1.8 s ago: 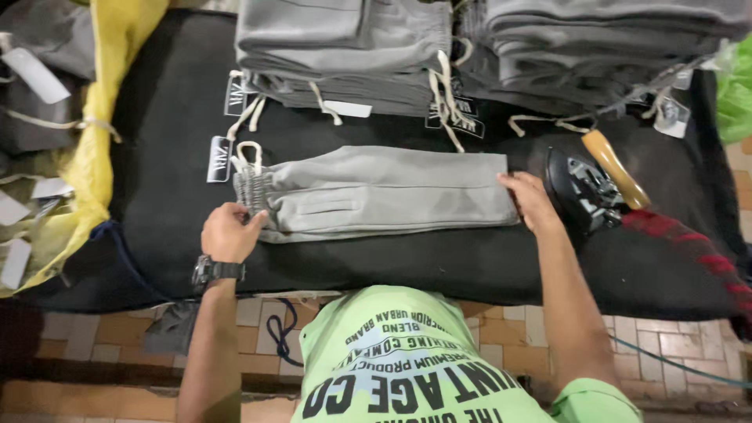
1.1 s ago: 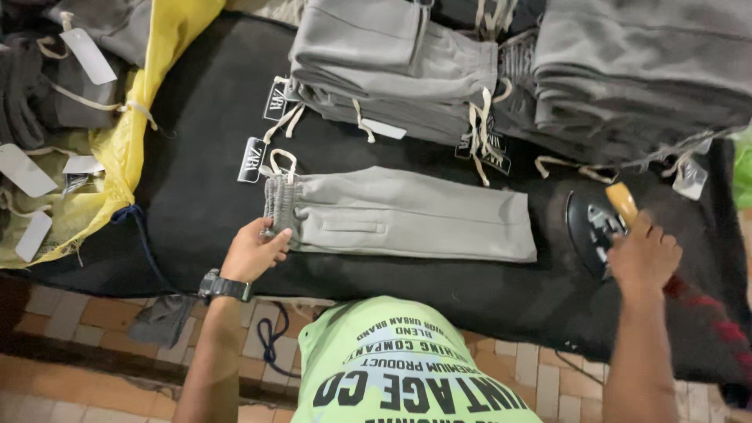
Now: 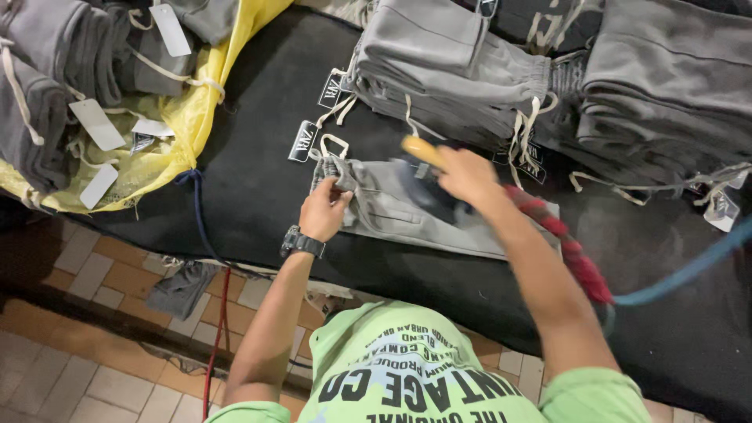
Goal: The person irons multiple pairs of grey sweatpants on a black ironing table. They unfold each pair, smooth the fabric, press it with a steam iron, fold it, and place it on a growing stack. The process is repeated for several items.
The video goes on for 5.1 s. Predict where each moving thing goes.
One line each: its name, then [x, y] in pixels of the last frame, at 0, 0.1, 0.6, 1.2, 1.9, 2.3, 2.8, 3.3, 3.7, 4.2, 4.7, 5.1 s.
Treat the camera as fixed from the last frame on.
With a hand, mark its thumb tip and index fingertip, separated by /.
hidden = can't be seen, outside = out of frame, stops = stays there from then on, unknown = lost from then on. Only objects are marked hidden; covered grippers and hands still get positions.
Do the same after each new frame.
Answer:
steam iron with wooden handle: [432, 182] [463, 194] [521, 225] [388, 199] [622, 260] [638, 256] stops
grey sweatpants: [423, 214] [419, 209] [423, 208] [442, 204] [449, 207] [433, 210] [439, 211] [397, 204] [391, 205] [398, 192] [467, 220] [497, 148]
left hand: [349, 193]/[337, 179] [350, 193]/[338, 181] [329, 211]/[316, 201] [327, 211]/[303, 201] [365, 206]/[345, 186] [470, 246]/[476, 215] [479, 267]/[499, 205] [386, 221]/[367, 196] [380, 229]/[361, 205] [429, 227]/[435, 203] [427, 202]/[424, 173] [413, 160]/[413, 130]
right hand: [443, 174]/[444, 160] [472, 187]/[470, 168] [525, 213]/[541, 206] [393, 190]/[389, 177] [639, 253]/[668, 249] [552, 261]/[564, 268] [563, 253]/[583, 254] [453, 259]/[475, 230] [421, 216]/[444, 189] [464, 216]/[466, 206] [556, 225]/[520, 209] [573, 190]/[594, 178]

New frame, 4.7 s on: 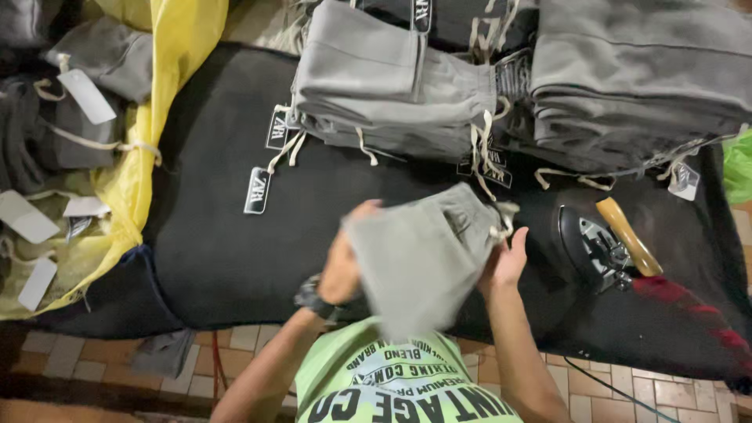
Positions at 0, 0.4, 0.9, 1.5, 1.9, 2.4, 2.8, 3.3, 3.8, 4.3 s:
grey sweatpants: [421, 258] [433, 185] [420, 83] [392, 88] stops
grey sweatpants: [108, 59] [108, 59] [108, 59] [108, 59] [98, 80] [286, 225] [316, 238] [521, 299] [414, 232] [401, 243]
left hand: [377, 246]/[371, 213] [356, 205]/[350, 174] [346, 96]/[315, 70] [141, 137]/[131, 144] [137, 106]/[135, 121] [416, 236]/[411, 227] [274, 203]/[238, 192] [523, 310]/[543, 244] [300, 199]/[283, 183] [305, 222]/[278, 215]
right hand: [516, 234]/[479, 224] [524, 199]/[541, 184] [514, 115]/[516, 112] [429, 267]/[442, 259] [421, 274]/[431, 264] [417, 267]/[432, 249] [416, 279]/[424, 269] [459, 256]/[459, 244] [545, 269]/[549, 262] [493, 267]/[509, 252]

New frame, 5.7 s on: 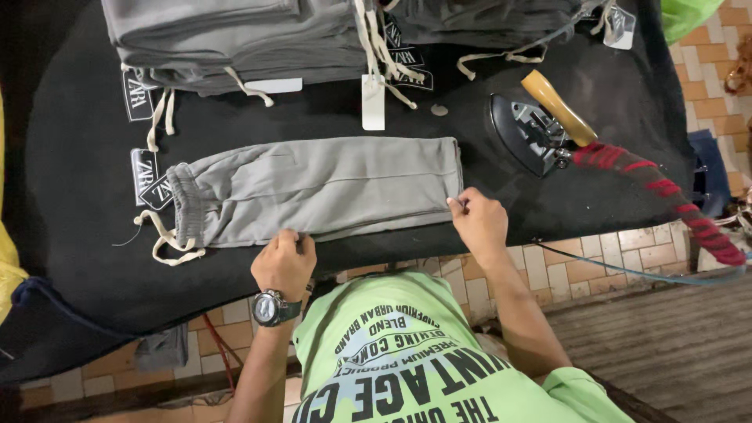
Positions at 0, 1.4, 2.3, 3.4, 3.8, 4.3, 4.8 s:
steam iron with wooden handle: [537, 127] [537, 127] [537, 127] [537, 127] [531, 121] [507, 124] [333, 139]
grey sweatpants: [320, 190] [320, 191] [273, 171] [317, 164] [324, 162] [335, 165] [299, 168]
left hand: [303, 233]/[295, 236] [306, 228]/[301, 226] [176, 212]/[170, 193] [429, 170]/[429, 133] [417, 161]/[417, 133] [222, 160]/[198, 152] [199, 136]/[180, 126]
right hand: [449, 200]/[462, 203] [448, 203]/[462, 205] [387, 120]/[392, 101] [436, 163]/[449, 117] [531, 120]/[554, 96] [519, 126]/[537, 124] [341, 130]/[347, 112]

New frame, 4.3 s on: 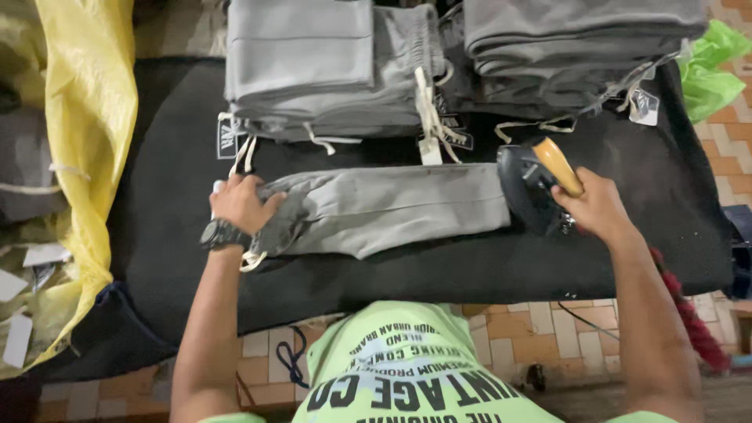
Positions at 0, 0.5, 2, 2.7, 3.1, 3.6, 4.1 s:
steam iron with wooden handle: [538, 186] [381, 186] [414, 203] [309, 205] [375, 194] [550, 188] [560, 198]
grey sweatpants: [378, 209] [346, 209] [351, 207] [374, 216] [360, 217] [365, 206] [331, 197]
left hand: [282, 196]/[262, 187] [265, 174]/[252, 165] [237, 230]/[224, 231] [242, 186]/[231, 171] [260, 173]/[247, 156] [290, 197]/[290, 174] [230, 214]/[233, 210]
right hand: [550, 189]/[566, 188] [388, 179]/[394, 164] [427, 197]/[433, 182] [328, 195]/[319, 179] [390, 179]/[382, 163] [552, 184]/[572, 158] [489, 187]/[476, 182]

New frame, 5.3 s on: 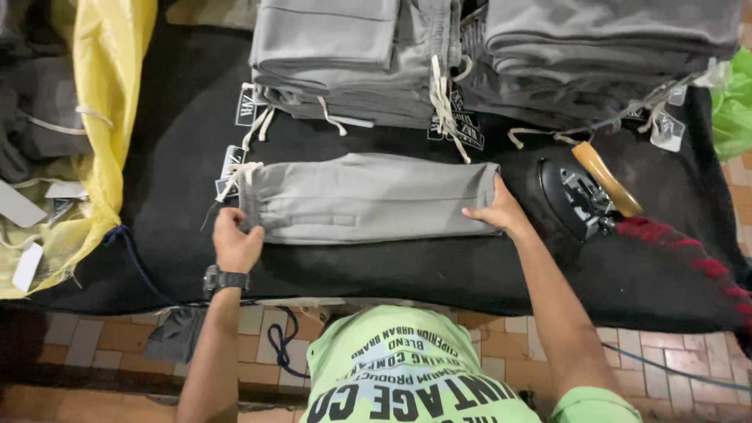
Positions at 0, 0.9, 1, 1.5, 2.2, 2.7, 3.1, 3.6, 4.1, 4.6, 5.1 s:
steam iron with wooden handle: [583, 195] [509, 192] [469, 200] [380, 160] [481, 195] [337, 189] [330, 212] [524, 187] [562, 200] stops
grey sweatpants: [367, 200] [374, 200] [369, 204] [381, 203] [365, 202] [380, 197] [379, 190] [378, 192] [361, 190] [335, 194] [317, 198]
left hand: [253, 226]/[239, 215] [355, 160]/[357, 156] [354, 160]/[354, 156] [292, 184]/[286, 162] [270, 234]/[254, 233] [262, 222]/[259, 225] [256, 225]/[238, 220] [262, 224]/[232, 212] [372, 240]/[361, 218] [342, 203]/[339, 190] [324, 225]/[304, 216]
right hand: [462, 210]/[489, 167] [528, 191]/[538, 179] [485, 195]/[490, 182] [392, 152]/[392, 137] [499, 195]/[507, 184] [356, 184]/[353, 169] [347, 202]/[334, 187] [538, 184]/[554, 173] [479, 208]/[500, 210] [380, 232]/[400, 203] [352, 199]/[370, 168]

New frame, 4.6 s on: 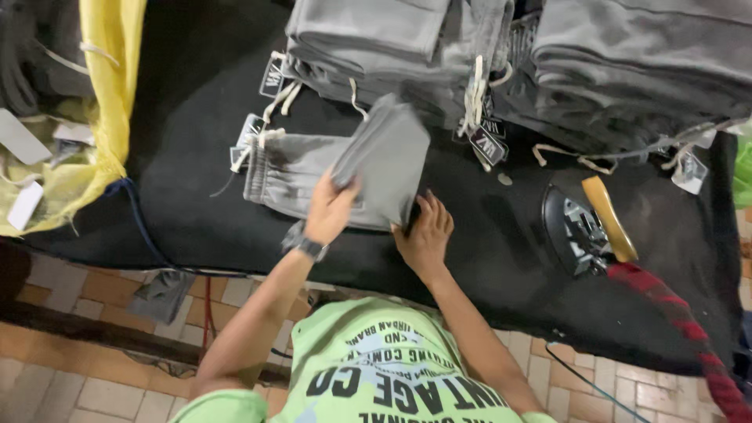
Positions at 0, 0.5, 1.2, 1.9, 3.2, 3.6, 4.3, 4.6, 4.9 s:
grey sweatpants: [353, 174] [332, 174] [425, 187] [425, 122] outside stops
grey sweatpants: [56, 59] [56, 59] [56, 59] [56, 59] [171, 69] [293, 159] [374, 222] [467, 226] [433, 183]
left hand: [360, 185]/[358, 170] [336, 204]/[316, 192] [417, 222]/[424, 195] [317, 139]/[317, 106] [292, 103]/[298, 105] [387, 231]/[390, 212] [367, 213]/[373, 165] [514, 200]/[562, 109] [465, 125]/[464, 60]
right hand: [392, 220]/[418, 194] [368, 182]/[391, 153] [420, 191]/[395, 189] [522, 149]/[542, 144] [407, 200]/[419, 197] [425, 200]/[433, 191] [416, 221]/[426, 204] [478, 218]/[476, 205] [429, 231]/[426, 219]

